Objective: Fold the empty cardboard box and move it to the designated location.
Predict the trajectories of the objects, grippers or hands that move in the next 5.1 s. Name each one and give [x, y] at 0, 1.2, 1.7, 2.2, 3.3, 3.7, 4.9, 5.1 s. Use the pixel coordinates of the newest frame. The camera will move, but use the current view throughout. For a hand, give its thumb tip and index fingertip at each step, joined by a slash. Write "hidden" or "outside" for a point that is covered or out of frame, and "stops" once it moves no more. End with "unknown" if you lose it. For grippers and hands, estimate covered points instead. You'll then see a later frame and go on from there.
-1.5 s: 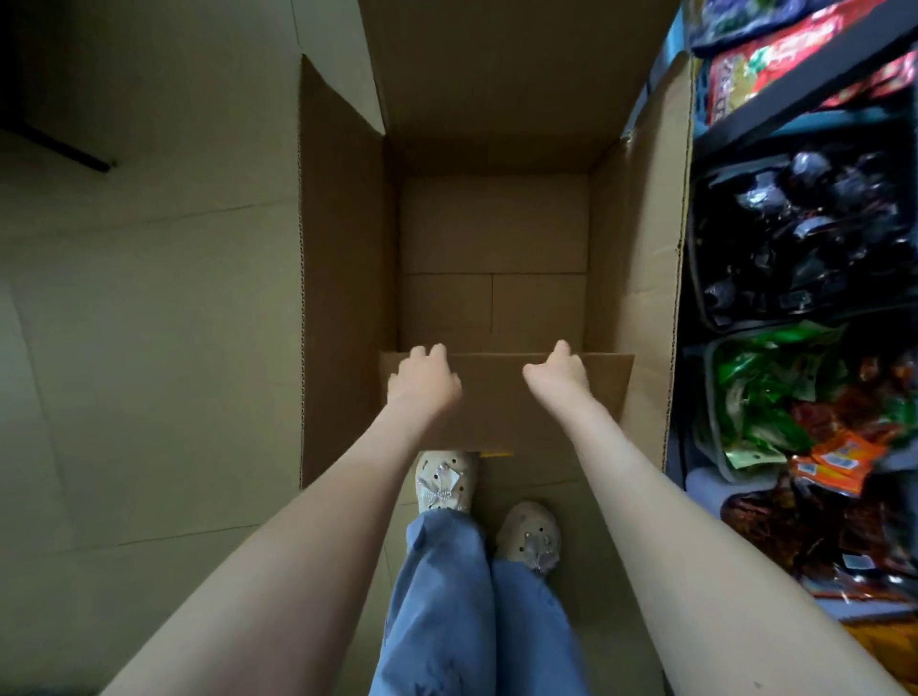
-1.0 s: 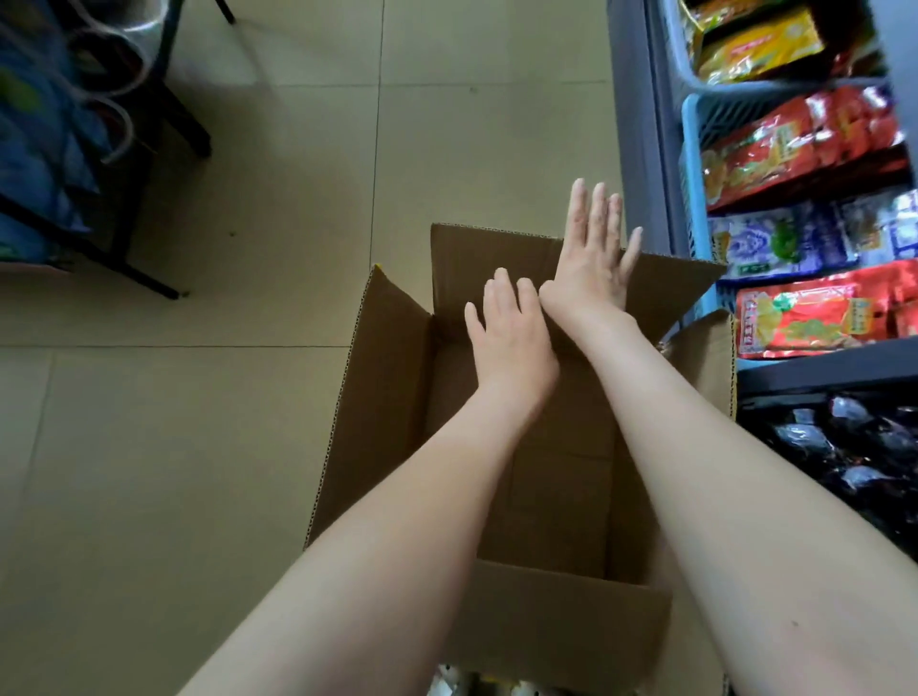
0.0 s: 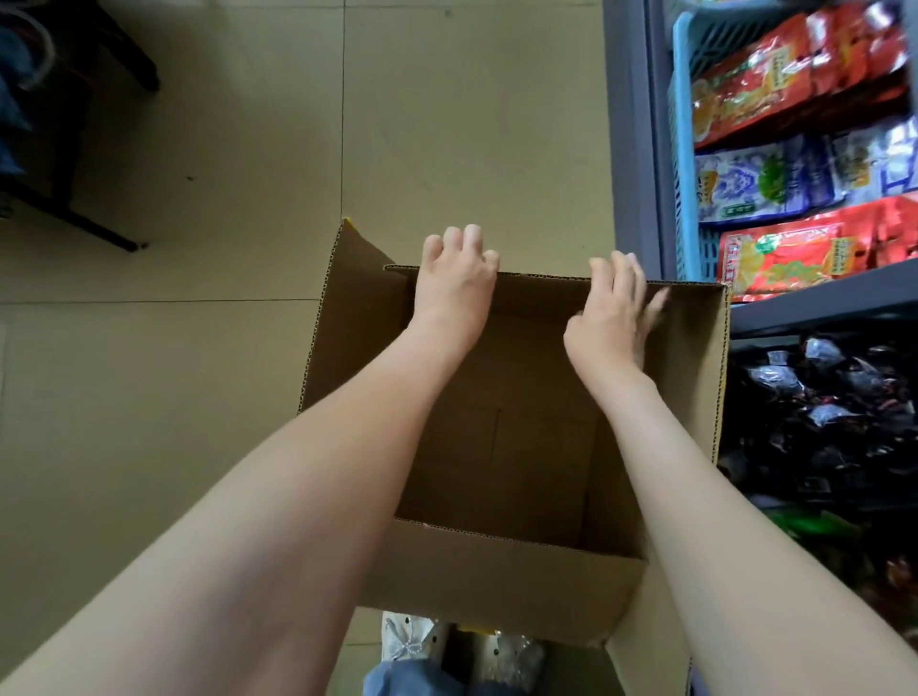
brown cardboard box with yellow tape: [514, 428] [446, 425] [442, 430] [447, 428] [469, 428] [478, 421] [474, 412] [472, 412]
left hand: [449, 307]/[468, 290] [426, 458]/[415, 415] [304, 502]/[260, 435] [315, 462]/[278, 430] [334, 441]/[329, 406] [359, 442]/[342, 402] [447, 452]/[346, 452] [436, 448]/[336, 459]
right hand: [595, 314]/[594, 260] [440, 449]/[458, 401] [411, 468]/[397, 393] [395, 451]/[417, 410] [391, 466]/[419, 392] [411, 493]/[408, 402] [527, 455]/[614, 448] [524, 455]/[609, 453]

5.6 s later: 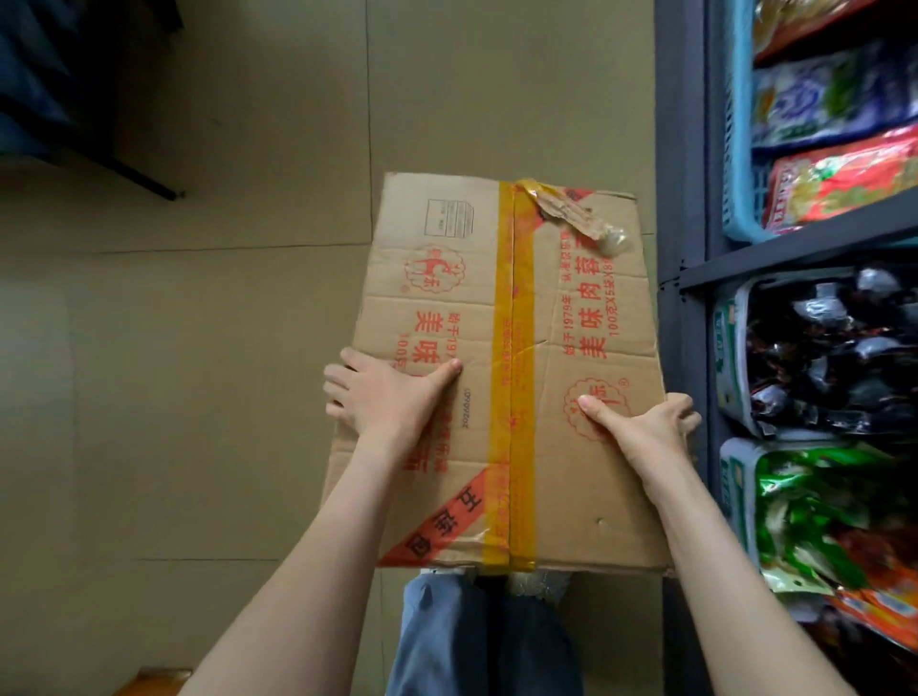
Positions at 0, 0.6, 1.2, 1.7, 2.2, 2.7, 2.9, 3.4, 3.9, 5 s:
brown cardboard box with yellow tape: [505, 370] [516, 96] hidden hidden hidden hidden hidden hidden hidden hidden
left hand: [458, 355]/[342, 357] [240, 23]/outside unknown
right hand: [576, 395]/[660, 392] [867, 186]/outside unknown

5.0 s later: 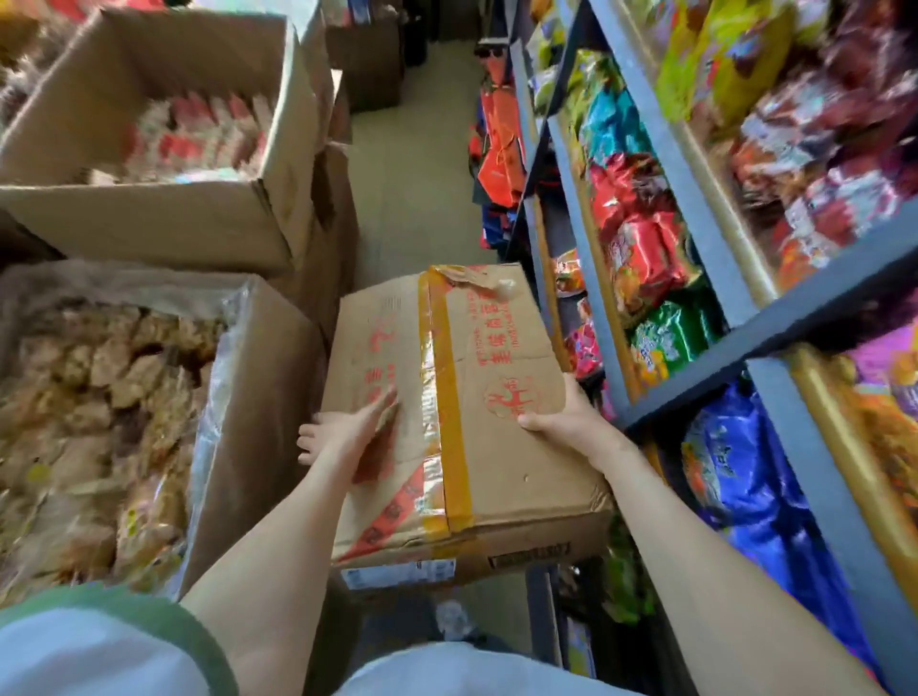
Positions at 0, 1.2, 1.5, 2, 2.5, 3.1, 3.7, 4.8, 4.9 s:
brown cardboard box with yellow tape: [452, 416] [446, 81] [448, 34] outside outside outside outside [442, 1] [443, 2]
left hand: [394, 383]/[318, 424] [415, 69]/[372, 105] [422, 17]/[381, 49] outside outside outside outside outside outside
right hand: [512, 413]/[549, 376] [479, 54]/[496, 66] [479, 17]/[498, 26] outside outside outside outside [461, 8]/[474, 21] [460, 10]/[473, 24]

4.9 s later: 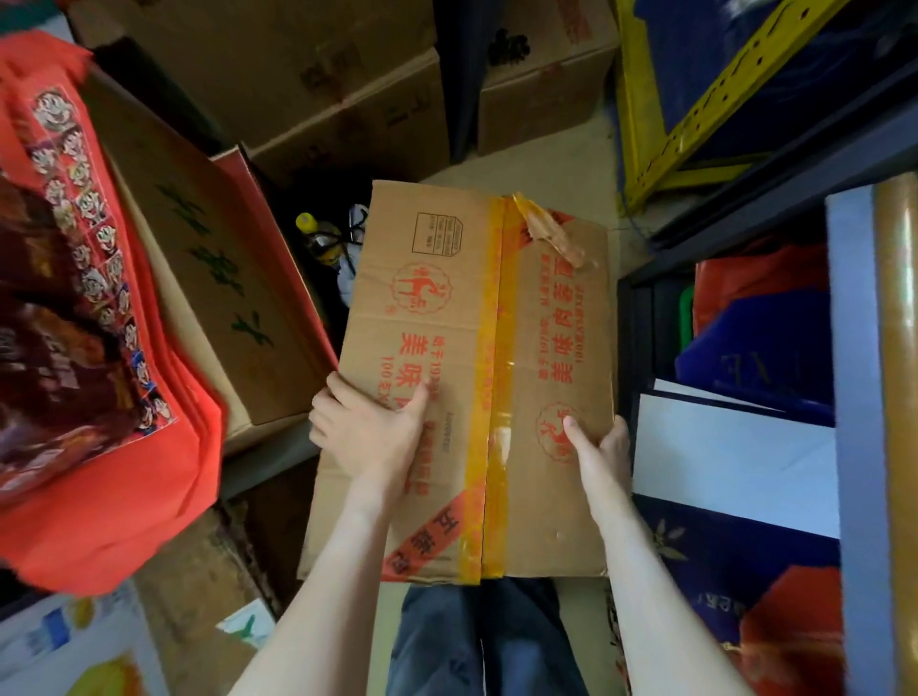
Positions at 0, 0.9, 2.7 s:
brown cardboard box with yellow tape: [482, 380] [533, 402] [538, 294]
left hand: [426, 376]/[331, 377] [493, 414]/[398, 389] [500, 402]/[473, 409]
right hand: [561, 413]/[611, 412] [579, 452]/[630, 470] [535, 393]/[555, 410]

